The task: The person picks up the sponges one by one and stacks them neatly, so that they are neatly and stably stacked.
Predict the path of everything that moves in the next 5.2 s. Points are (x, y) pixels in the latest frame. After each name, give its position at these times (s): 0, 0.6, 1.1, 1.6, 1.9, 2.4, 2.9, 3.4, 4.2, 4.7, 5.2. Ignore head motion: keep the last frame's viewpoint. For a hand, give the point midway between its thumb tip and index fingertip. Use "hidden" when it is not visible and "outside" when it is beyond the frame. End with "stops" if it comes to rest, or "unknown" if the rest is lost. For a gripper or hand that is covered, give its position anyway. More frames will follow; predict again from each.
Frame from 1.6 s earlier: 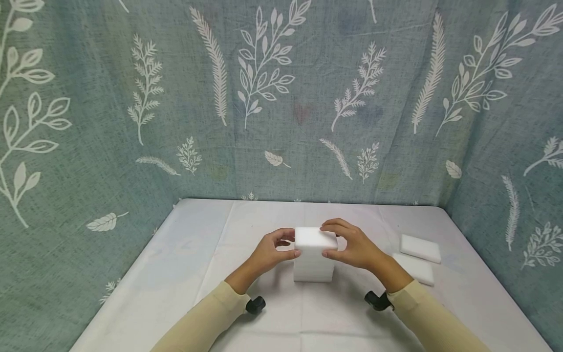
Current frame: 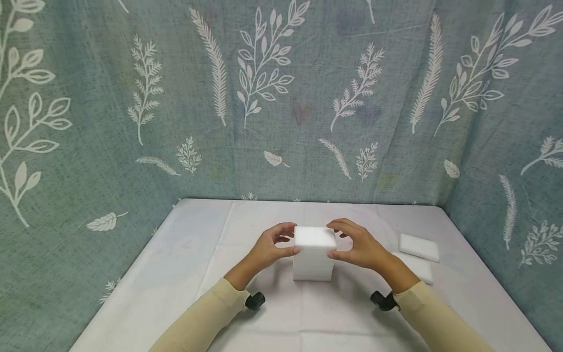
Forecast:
white rectangular sponge: (416, 267) (416, 267) (416, 267) (416, 267) (416, 267) (403, 263) (398, 261) (384, 259) (386, 263) (388, 257) (384, 252)
right hand: (316, 241) (335, 245) (351, 243) (369, 248) (377, 255) (381, 263) (379, 262) (365, 260) (381, 269) (380, 262) (372, 253)

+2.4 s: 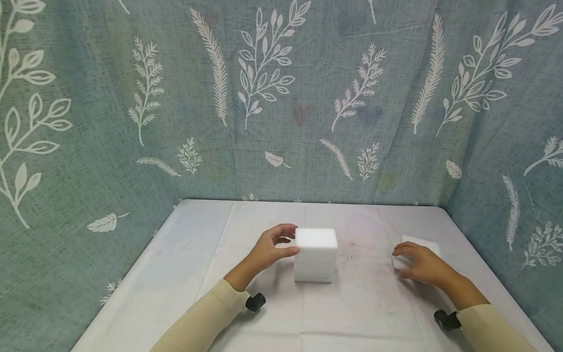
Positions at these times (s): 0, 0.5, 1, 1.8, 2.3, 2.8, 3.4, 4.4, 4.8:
white rectangular sponge: (406, 266) (401, 264) (388, 262) (390, 266) (391, 260) (387, 255) (379, 247) (359, 229) (360, 226)
right hand: (383, 264) (381, 263) (367, 262) (383, 271) (382, 263) (374, 255) (362, 244) (344, 229) (344, 225)

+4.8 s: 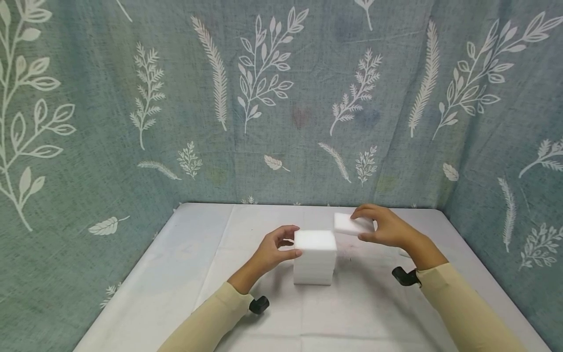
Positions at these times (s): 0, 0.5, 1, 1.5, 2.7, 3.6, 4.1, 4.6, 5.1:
white rectangular sponge: (354, 225) (349, 223) (340, 227) (332, 230) (316, 234) stops
right hand: (343, 228) (339, 228) (330, 230) (322, 233) (307, 238) (306, 240) (306, 240) (313, 240) (333, 239)

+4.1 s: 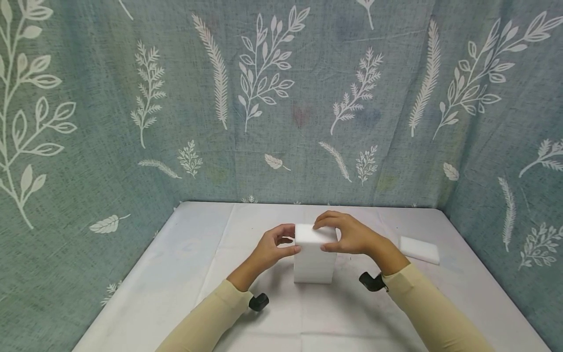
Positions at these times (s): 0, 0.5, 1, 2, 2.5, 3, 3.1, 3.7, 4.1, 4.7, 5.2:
right hand: (307, 239) (313, 239) (334, 238) (378, 244) (392, 243) (397, 246) (398, 247) (404, 248) (405, 248) (409, 253) (410, 245)

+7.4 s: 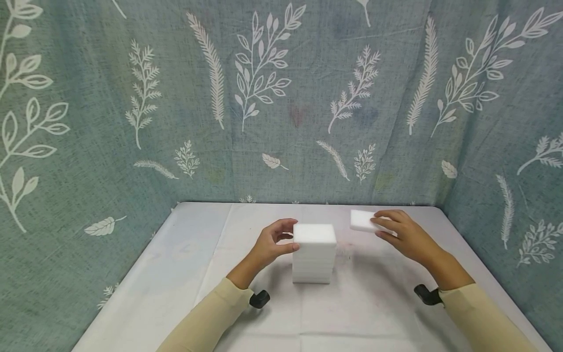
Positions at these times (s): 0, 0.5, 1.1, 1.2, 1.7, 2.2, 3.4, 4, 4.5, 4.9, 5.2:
white rectangular sponge: (369, 221) (360, 218) (353, 270) (353, 270) (351, 270) (351, 271) (366, 230) (358, 219) (348, 215) (339, 216) (332, 221)
right hand: (365, 228) (357, 225) (345, 234) (344, 242) (345, 270) (345, 271) (358, 235) (350, 224) (340, 221) (331, 222) (324, 225)

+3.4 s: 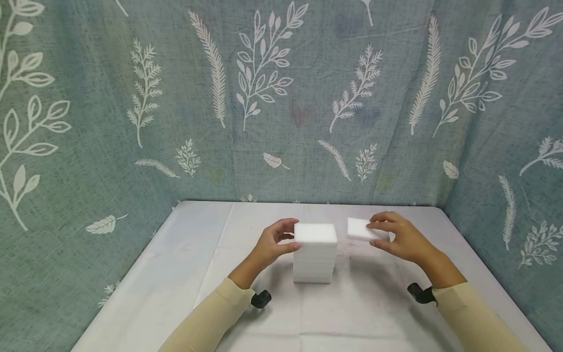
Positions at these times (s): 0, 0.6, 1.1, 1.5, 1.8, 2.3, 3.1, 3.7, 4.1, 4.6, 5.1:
white rectangular sponge: (367, 230) (359, 219) (350, 215) (341, 216) (334, 221) (326, 224) (318, 228) stops
right hand: (359, 235) (351, 224) (342, 221) (332, 222) (325, 225) (318, 228) (309, 232) (308, 235) (308, 235) (314, 233) (313, 233)

